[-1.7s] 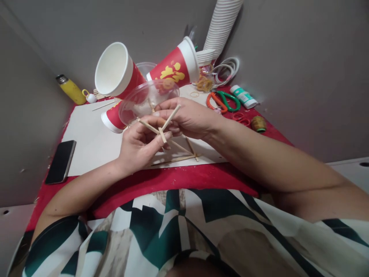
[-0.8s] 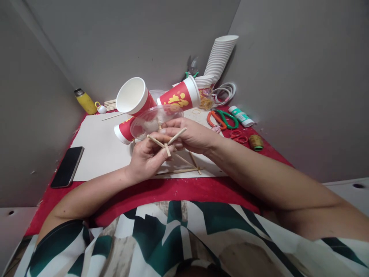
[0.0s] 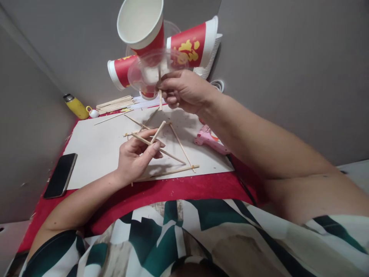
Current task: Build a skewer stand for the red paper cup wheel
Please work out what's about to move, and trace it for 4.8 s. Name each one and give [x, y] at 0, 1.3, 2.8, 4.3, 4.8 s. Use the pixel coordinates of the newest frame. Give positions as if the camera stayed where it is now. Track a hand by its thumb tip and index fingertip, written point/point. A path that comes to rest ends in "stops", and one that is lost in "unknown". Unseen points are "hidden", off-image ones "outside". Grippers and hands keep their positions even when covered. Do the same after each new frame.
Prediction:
red paper cup wheel on a skewer axle: [159, 54] hidden [154, 89] stops
X-shaped pair of long wooden skewers: [152, 144] [169, 184] [158, 131] [162, 139] [165, 141]
left hand: [161, 147]/[160, 131] [178, 195]/[183, 186] [141, 165]/[143, 158] [139, 169]/[139, 172] [133, 179]/[141, 172]

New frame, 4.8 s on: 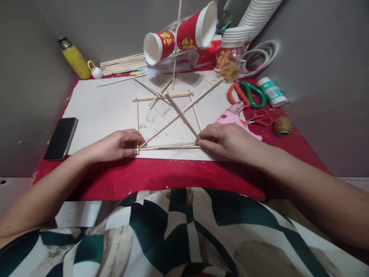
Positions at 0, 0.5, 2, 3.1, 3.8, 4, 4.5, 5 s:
X-shaped pair of long wooden skewers: [181, 115] [181, 115] [173, 106] [174, 110] [173, 104] [172, 104] [165, 98] [168, 107]
left hand: [138, 153]/[147, 148] [137, 154]/[145, 150] [145, 147]/[143, 151] [145, 147]/[143, 150] [146, 145]/[144, 150] [145, 145]/[144, 149] [143, 139]/[142, 142] [136, 139]/[142, 136]
right hand: [199, 141]/[199, 146] [198, 141]/[199, 145] [208, 149]/[200, 145] [199, 141]/[198, 144] [201, 142]/[200, 144] [200, 141]/[199, 144] [195, 136]/[193, 139] [197, 138]/[195, 142]

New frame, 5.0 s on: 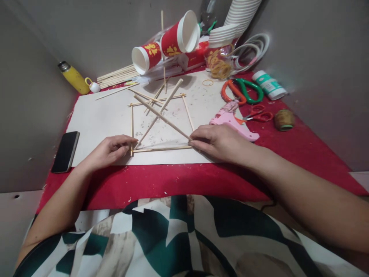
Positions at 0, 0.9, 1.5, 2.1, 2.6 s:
X-shaped pair of long wooden skewers: [159, 115] [157, 115] [150, 115] [144, 120] [150, 122]
left hand: [131, 148]/[138, 144] [136, 150]/[138, 151] [127, 147]/[127, 144] [198, 139]/[187, 136] [194, 136]/[190, 144]
right hand: [191, 142]/[191, 145] [191, 142]/[191, 145] [191, 141]/[190, 144] [190, 141]/[188, 143] [210, 134]/[205, 133]

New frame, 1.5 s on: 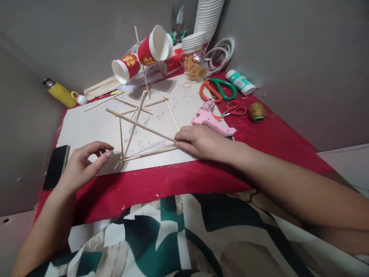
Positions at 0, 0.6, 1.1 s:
X-shaped pair of long wooden skewers: [135, 123] [129, 129] [134, 130]
left hand: [114, 157]/[115, 154] [179, 141]/[171, 139] [177, 139]/[174, 147]
right hand: [176, 144]/[176, 146] [175, 144]/[175, 145] [191, 136]/[188, 134]

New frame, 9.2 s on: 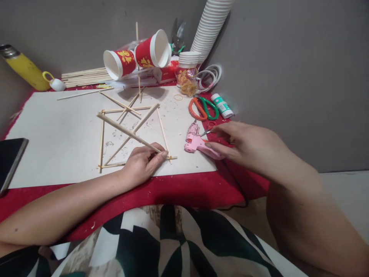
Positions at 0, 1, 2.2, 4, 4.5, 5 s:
X-shaped pair of long wooden skewers: [132, 135] [130, 128] [139, 124] [130, 138] [132, 137] [136, 135]
right hand: [204, 145]/[207, 140] [173, 159]/[176, 164] [172, 158]/[175, 163] [116, 155]/[118, 156] stops

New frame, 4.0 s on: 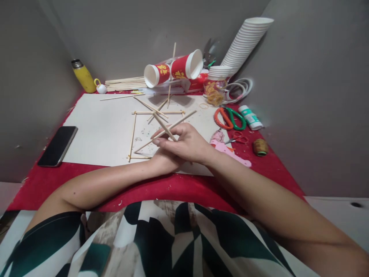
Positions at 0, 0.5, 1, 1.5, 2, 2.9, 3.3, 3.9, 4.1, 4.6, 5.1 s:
X-shaped pair of long wooden skewers: [167, 130] [169, 129] [170, 129] [171, 128] [168, 124] [164, 119] [168, 111] [190, 113] [200, 117] [192, 129] [189, 129]
right hand: [154, 142]/[154, 144] [155, 139]/[154, 145] [154, 140]/[153, 145] [163, 144]/[162, 140] [200, 159]/[198, 161] [185, 150]/[186, 155] [189, 148]/[193, 153] [193, 150]/[197, 157] [195, 152]/[196, 159] [194, 155]/[193, 160] [191, 156]/[192, 160]

